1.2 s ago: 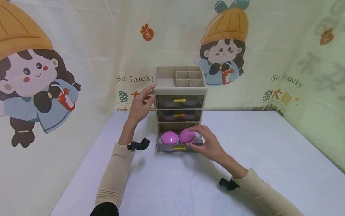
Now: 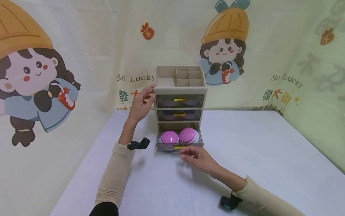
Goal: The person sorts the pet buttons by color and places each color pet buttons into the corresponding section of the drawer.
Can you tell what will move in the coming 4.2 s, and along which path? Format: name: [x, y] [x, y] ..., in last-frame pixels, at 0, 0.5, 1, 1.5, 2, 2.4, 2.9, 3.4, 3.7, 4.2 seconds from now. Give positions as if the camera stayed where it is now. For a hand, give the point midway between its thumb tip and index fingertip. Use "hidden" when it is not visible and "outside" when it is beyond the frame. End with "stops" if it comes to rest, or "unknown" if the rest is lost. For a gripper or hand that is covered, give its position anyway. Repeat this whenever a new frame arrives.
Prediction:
pink pet button: [188, 136] [188, 136] [188, 136] [188, 132] [188, 129] [187, 126] hidden hidden hidden hidden
translucent drawer with yellow handle: [180, 145] [180, 145] [180, 145] [180, 142] [180, 137] [179, 132] [179, 127] stops
right hand: [180, 157] [181, 153] [181, 152] [182, 147] [181, 141] [181, 136] [181, 130] [181, 129] [189, 130] [209, 135]

